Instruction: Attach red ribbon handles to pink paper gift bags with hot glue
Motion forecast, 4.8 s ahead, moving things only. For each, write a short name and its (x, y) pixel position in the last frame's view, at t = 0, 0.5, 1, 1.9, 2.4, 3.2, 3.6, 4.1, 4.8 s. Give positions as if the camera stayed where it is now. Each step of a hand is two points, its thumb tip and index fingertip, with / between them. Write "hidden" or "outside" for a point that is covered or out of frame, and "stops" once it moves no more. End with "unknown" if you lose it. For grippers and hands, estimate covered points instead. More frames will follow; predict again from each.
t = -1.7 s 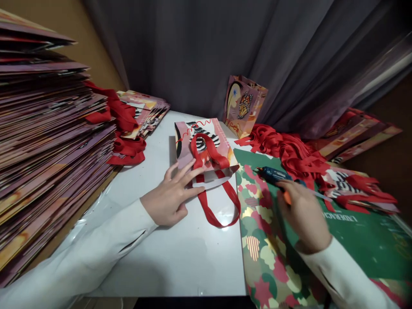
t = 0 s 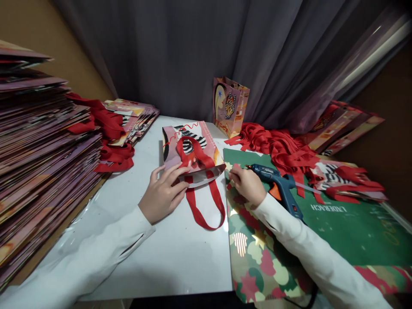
left hand: (183, 188)/(189, 187) (183, 188)/(190, 187) (183, 188)/(189, 188) (184, 184)/(192, 179) (186, 185)/(193, 178) (201, 190)/(207, 172) (205, 191)/(210, 173) (210, 187)/(216, 170) (210, 181)/(213, 164)

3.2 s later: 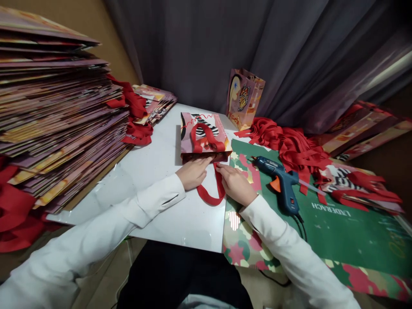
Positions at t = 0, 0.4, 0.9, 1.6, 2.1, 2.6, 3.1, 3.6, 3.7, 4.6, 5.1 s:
left hand: (205, 171)/(213, 157) (208, 173)/(215, 159) (213, 171)/(221, 157) (215, 166)/(220, 152) unknown

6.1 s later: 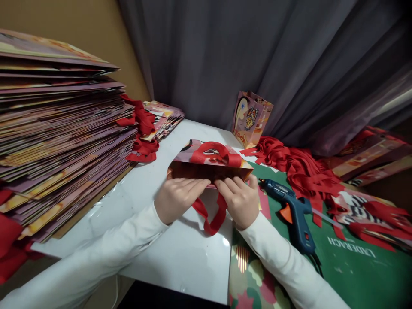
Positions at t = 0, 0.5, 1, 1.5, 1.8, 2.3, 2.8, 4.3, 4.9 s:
left hand: (203, 186)/(209, 182) (190, 174)/(197, 174) (188, 176)/(195, 177) (191, 178)/(201, 174) (189, 178)/(195, 178) (198, 181)/(198, 180) (195, 182)/(196, 180) (186, 180)/(195, 186) (191, 179)/(192, 182)
right hand: (221, 182)/(216, 182) (230, 176)/(225, 175) (229, 176)/(227, 177) (231, 180)/(226, 180) (230, 180)/(224, 176) (224, 181)/(220, 180) stops

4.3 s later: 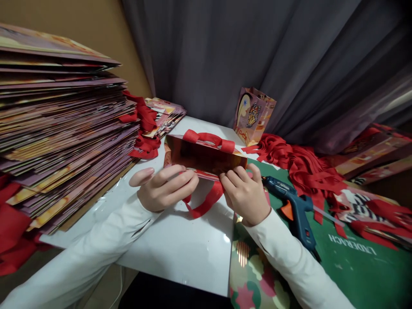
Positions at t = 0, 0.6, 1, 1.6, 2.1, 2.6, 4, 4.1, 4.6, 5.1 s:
left hand: (187, 176)/(196, 182) (192, 175)/(194, 178) (201, 188)/(201, 189) (202, 189)/(205, 178) (205, 182)/(207, 178) (200, 175)/(203, 173) (193, 171)/(195, 171) (194, 174)/(197, 170) (192, 174)/(195, 169) (188, 172)/(193, 171)
right hand: (224, 179)/(221, 178) (225, 177)/(222, 177) (231, 175)/(225, 173) (228, 175)/(223, 170) (217, 184)/(207, 178) (222, 179)/(213, 174) (226, 177)/(218, 173) (227, 176)/(220, 173) (229, 173)/(224, 171) (238, 169)/(228, 167)

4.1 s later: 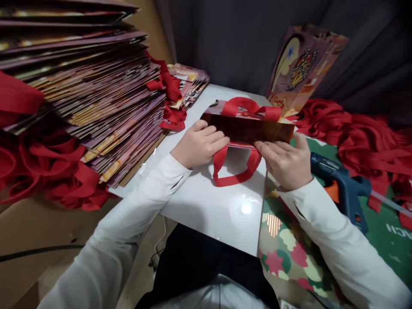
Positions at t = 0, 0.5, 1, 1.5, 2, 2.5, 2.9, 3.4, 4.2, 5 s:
pink paper gift bag with red ribbon handles: (247, 125) (243, 124) (244, 125) (248, 117) (245, 122) (245, 130) (246, 125) (246, 123) (261, 112) (252, 150)
left hand: (225, 143)/(227, 139) (224, 143)/(226, 139) (220, 140)/(225, 140) (213, 129)/(217, 134) (221, 138)/(231, 138) (237, 151)/(236, 155) (228, 143)/(233, 146) (222, 139)/(224, 140) (217, 135)/(194, 109) (213, 131)/(210, 122)
right hand: (262, 147)/(253, 144) (266, 144)/(258, 141) (276, 139)/(263, 138) (278, 138)/(267, 131) (261, 146)/(252, 141) (254, 154)/(248, 157) (261, 147)/(253, 147) (274, 142)/(266, 144) (299, 141)/(300, 126) (299, 135)/(294, 139)

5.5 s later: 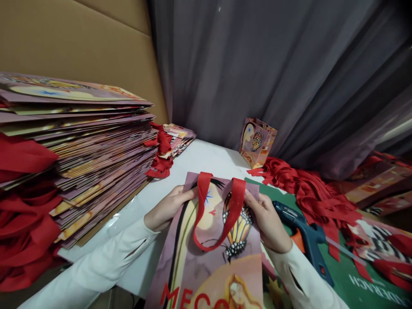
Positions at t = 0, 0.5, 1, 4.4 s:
pink paper gift bag with red ribbon handles: (214, 245) (215, 199) (217, 177) (259, 169)
left hand: (203, 190)/(204, 194) (196, 178)/(199, 172) (201, 181)/(201, 175) (239, 139)/(237, 152)
right hand: (241, 189)/(233, 196) (237, 193)/(242, 204) (233, 196)/(231, 192) (309, 162)/(279, 163)

